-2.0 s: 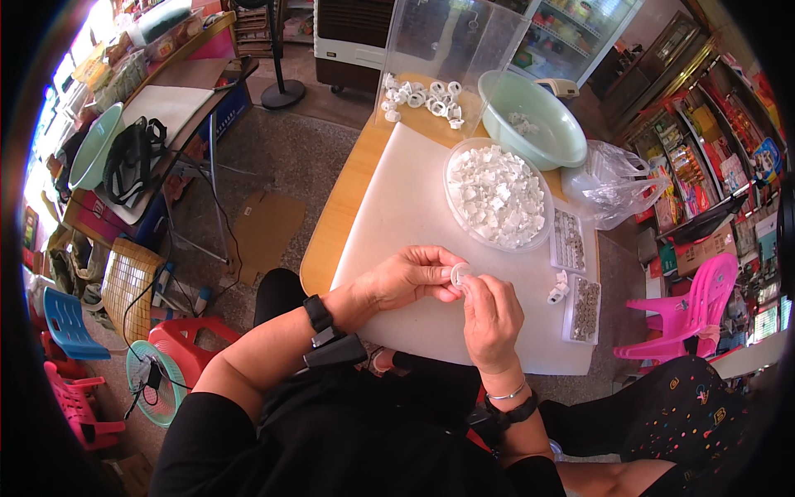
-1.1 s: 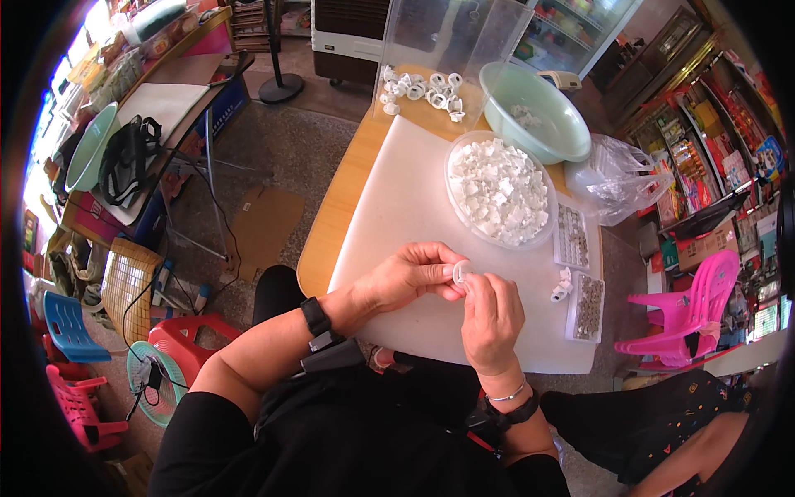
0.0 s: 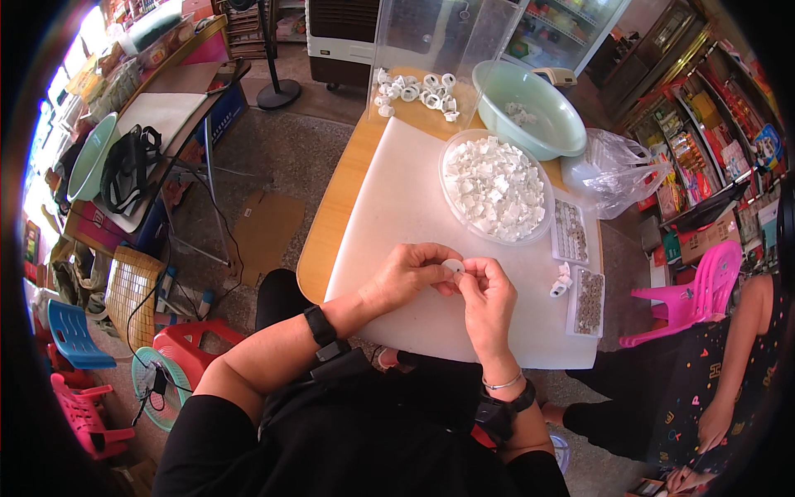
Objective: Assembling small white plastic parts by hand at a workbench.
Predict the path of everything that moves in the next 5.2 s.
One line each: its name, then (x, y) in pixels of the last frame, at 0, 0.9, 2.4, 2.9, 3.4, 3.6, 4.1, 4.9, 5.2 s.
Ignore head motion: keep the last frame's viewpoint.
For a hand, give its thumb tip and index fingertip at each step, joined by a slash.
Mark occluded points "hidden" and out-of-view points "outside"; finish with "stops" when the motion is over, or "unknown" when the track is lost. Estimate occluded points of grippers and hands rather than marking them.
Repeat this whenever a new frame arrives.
white plastic ring housing: (452, 268) (455, 267) (542, 138) hidden hidden hidden hidden hidden hidden
handful of white plastic rings: (437, 93) (437, 93) (437, 93) (437, 93) (437, 93) (421, 99) (425, 100) (444, 206) (435, 216)
left hand: (449, 272)/(459, 265) (451, 271)/(463, 264) (426, 262)/(431, 262) (426, 267)/(432, 268) (432, 277)/(439, 278) (431, 274)/(438, 275) (430, 273)/(437, 274) (405, 233)/(413, 232) (399, 232)/(402, 225)
right hand: (461, 274)/(464, 265) (464, 273)/(467, 266) (549, 132)/(550, 127) (447, 108)/(444, 104) (418, 110)/(429, 83) (416, 110)/(430, 93) (421, 111)/(427, 98) (431, 214)/(437, 205) (421, 241)/(427, 225)

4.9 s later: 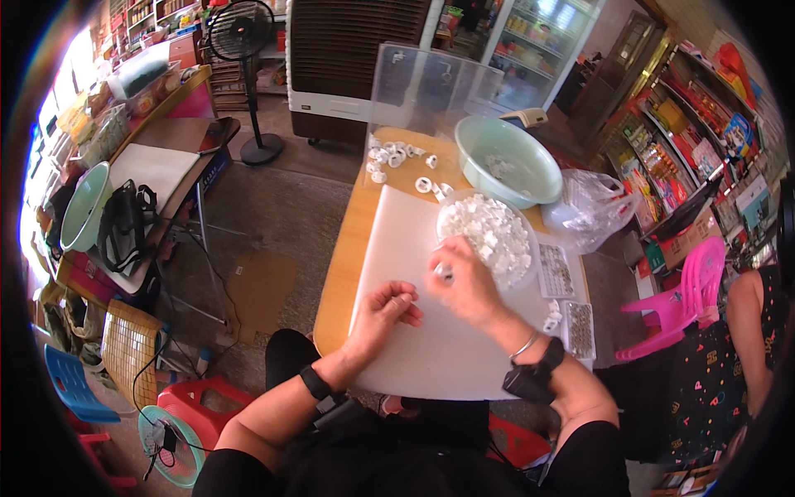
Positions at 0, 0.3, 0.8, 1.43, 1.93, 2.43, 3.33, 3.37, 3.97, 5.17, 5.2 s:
handful of white plastic rings: (443, 271) (432, 277) (437, 293) stops
white plastic ring housing: hidden hidden (432, 318) (433, 320) (445, 322) (445, 330) stops
left hand: (408, 295)/(415, 293) (402, 294)/(404, 287) (409, 297)/(411, 290) (416, 326)/(417, 318) (435, 331)/(446, 314) (440, 334)/(450, 324) (435, 339)/(444, 331) stops
right hand: (431, 277)/(436, 268) (422, 300)/(427, 286) (473, 315)/(474, 304) (449, 318)/(450, 319) (455, 337)/(453, 342) (453, 324)/(455, 326) (554, 273)/(554, 272) (554, 274)/(554, 272) (550, 274)/(549, 273) (490, 339)/(490, 333) (490, 340)/(491, 334)

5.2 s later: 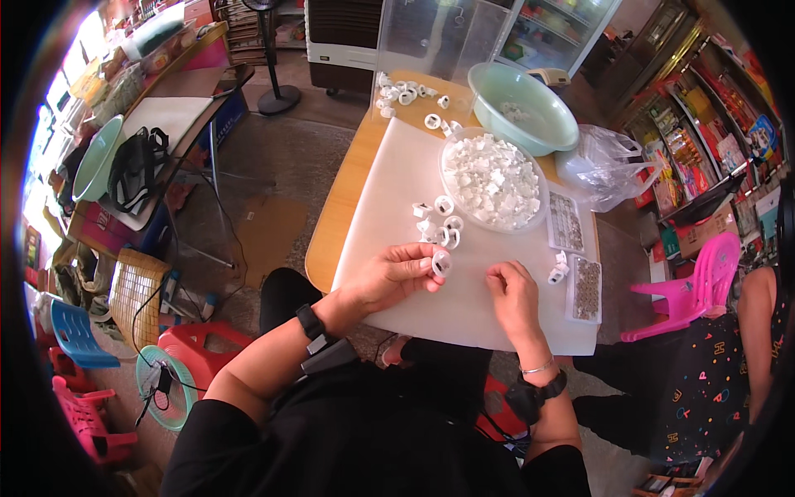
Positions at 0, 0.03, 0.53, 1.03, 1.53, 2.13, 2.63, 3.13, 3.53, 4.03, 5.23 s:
right hand: (491, 279)/(492, 273) (491, 279)/(492, 273) (460, 263)/(462, 257) (469, 268)/(468, 260) (464, 268)/(459, 254) (459, 274)/(453, 263) (458, 273)/(458, 267) (459, 275)/(452, 259) (458, 276)/(454, 261) (443, 281)/(439, 263) (516, 255)/(508, 251)

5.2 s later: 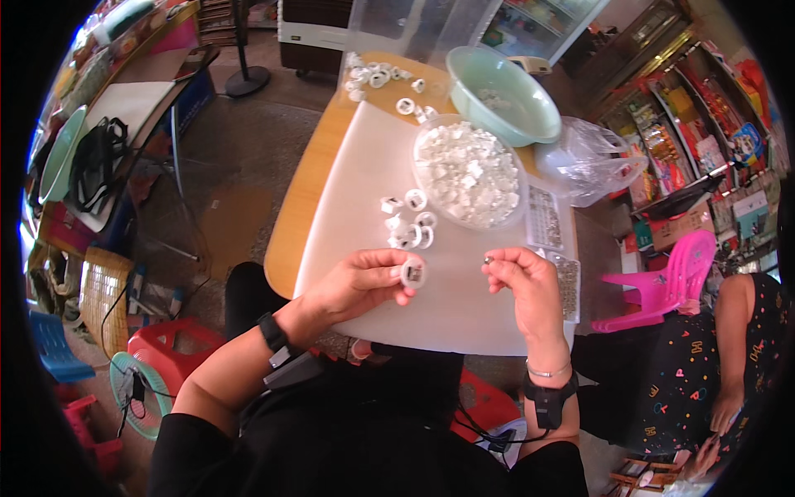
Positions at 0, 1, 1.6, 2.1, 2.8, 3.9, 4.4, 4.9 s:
white plastic ring housing: (412, 272) (414, 271) (418, 276) (417, 280) (421, 283) (418, 283) (420, 290) (424, 279)
small silver button battery: (487, 261) (448, 268) (425, 277) (421, 281) (425, 284) hidden hidden hidden
right hand: (496, 262)/(488, 257) (454, 270)/(455, 264) (435, 284)/(436, 274) (432, 288)/(430, 277) (433, 282)/(436, 279) (433, 281)/(434, 267) (429, 288)/(431, 278) (423, 294)/(431, 275)

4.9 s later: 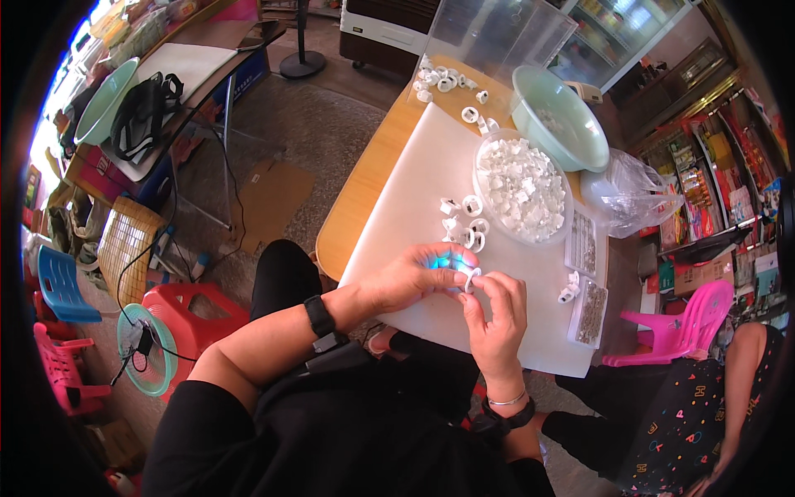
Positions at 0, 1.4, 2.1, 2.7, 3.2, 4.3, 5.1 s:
white plastic ring housing: (472, 281) (461, 273) (472, 283) (465, 269) stops
small flat white plastic cover: hidden hidden (534, 198) (489, 281) (492, 279) hidden (487, 293)
left hand: (463, 273)/(474, 263) (451, 266)/(467, 263) (469, 283)/(479, 274) (456, 265)/(470, 261) (454, 264)/(468, 260) (449, 252)/(468, 270) (450, 257)/(467, 261)
right hand: (469, 295)/(480, 278) (555, 252)/(558, 241) (532, 202)/(536, 203) (494, 287)/(495, 269) (495, 285)/(497, 282) (465, 288)/(475, 266) (496, 263)/(497, 263)

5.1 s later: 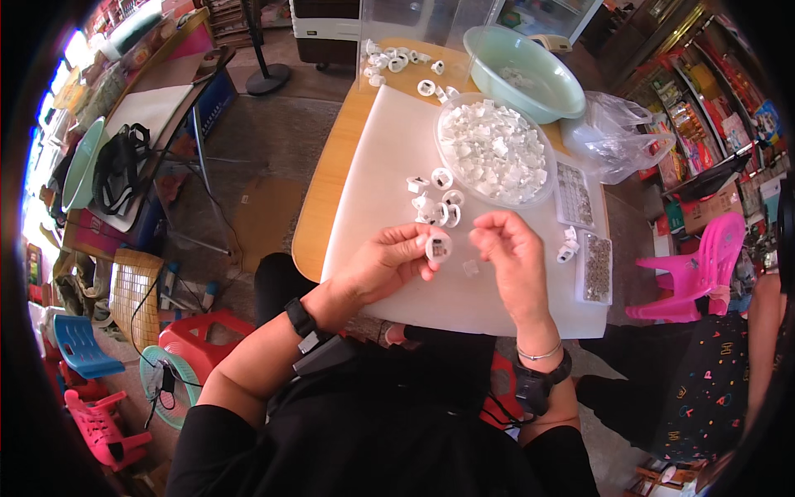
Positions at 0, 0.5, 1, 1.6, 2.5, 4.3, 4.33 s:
small flat white plastic cover: (471, 267) (470, 266) (495, 257) (480, 261) stops
right hand: (474, 234)/(476, 234) (481, 273)/(480, 265) (502, 266)/(499, 260) (485, 267)/(481, 258) (489, 266)/(491, 259) stops

